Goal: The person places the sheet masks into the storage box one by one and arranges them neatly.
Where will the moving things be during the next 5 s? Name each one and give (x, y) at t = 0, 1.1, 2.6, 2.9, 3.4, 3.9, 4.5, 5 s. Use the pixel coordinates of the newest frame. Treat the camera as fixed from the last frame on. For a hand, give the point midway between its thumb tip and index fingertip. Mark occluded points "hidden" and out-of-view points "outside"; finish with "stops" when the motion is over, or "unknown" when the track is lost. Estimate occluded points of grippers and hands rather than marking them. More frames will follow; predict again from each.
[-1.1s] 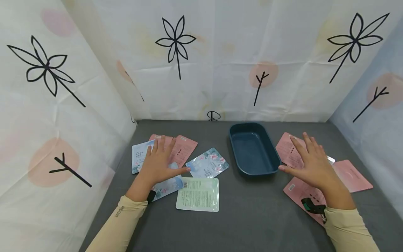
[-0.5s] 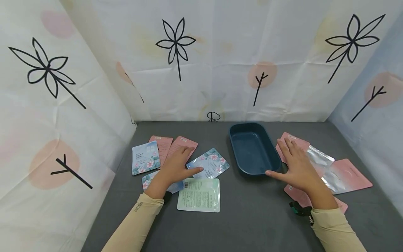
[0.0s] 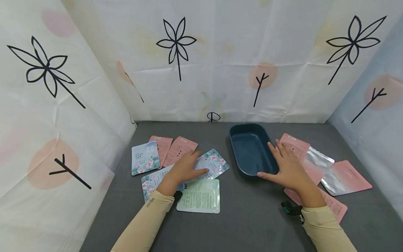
blue floral sheet mask packet: (210, 165) (210, 165) (207, 155) (211, 150) (218, 142) (223, 142) (227, 142) (236, 147)
left hand: (205, 162) (205, 167) (204, 153) (208, 148) (215, 141) (220, 139) (222, 137) (229, 144)

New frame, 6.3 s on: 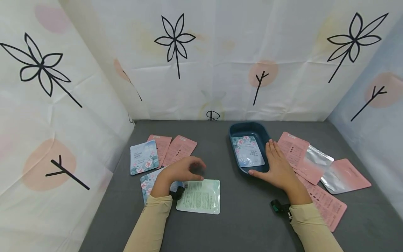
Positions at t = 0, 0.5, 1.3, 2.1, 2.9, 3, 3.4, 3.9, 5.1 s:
pale green sheet mask packet: (199, 196) (199, 196) (201, 198) (208, 191) (212, 165) (213, 163) (217, 155) (224, 150) (234, 148)
left hand: (203, 175) (204, 190) (201, 192) (205, 185) (210, 159) (210, 156) (212, 150) (221, 144) (230, 142)

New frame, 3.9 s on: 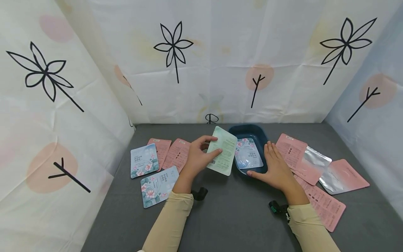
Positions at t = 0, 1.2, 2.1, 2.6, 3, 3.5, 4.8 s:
pale green sheet mask packet: (222, 150) (233, 149) (248, 155) stops
blue floral sheet mask packet: (161, 187) (161, 187) (161, 187) (161, 187) (161, 187) (161, 187) (170, 189)
left hand: (219, 146) (228, 144) (218, 156) (193, 159) (176, 162) (169, 174) (168, 180)

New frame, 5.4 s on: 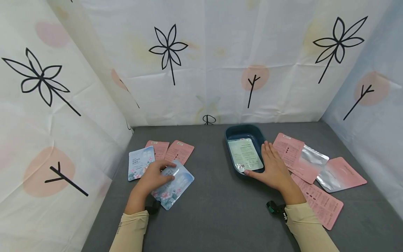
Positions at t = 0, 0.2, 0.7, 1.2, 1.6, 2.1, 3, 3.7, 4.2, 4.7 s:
blue floral sheet mask packet: (172, 185) (177, 181) (194, 170) (207, 157) (210, 151) (217, 148) (220, 147) (225, 149) (242, 153) (242, 153)
left hand: (173, 173) (177, 169) (193, 161) (204, 150) (206, 144) (213, 140) (216, 138) (221, 140) (224, 145) (220, 148)

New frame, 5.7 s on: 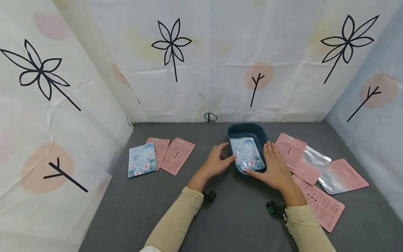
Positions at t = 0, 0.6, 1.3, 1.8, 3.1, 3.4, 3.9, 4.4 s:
left hand: (231, 149) (185, 140) (133, 147) (131, 155) (136, 158) (136, 159) stops

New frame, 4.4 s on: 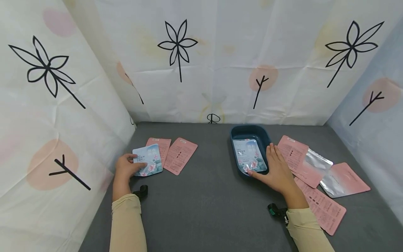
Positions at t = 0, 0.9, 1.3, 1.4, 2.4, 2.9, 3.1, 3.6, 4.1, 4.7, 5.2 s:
blue floral sheet mask packet: (147, 160) (151, 155) (162, 150) (164, 150) (220, 147) (232, 151) (233, 152) (239, 152) (250, 156) stops
left hand: (138, 161) (143, 151) (155, 145) (158, 144) (215, 140) (227, 144) (228, 145) (229, 146) (233, 152) (222, 150) (197, 146)

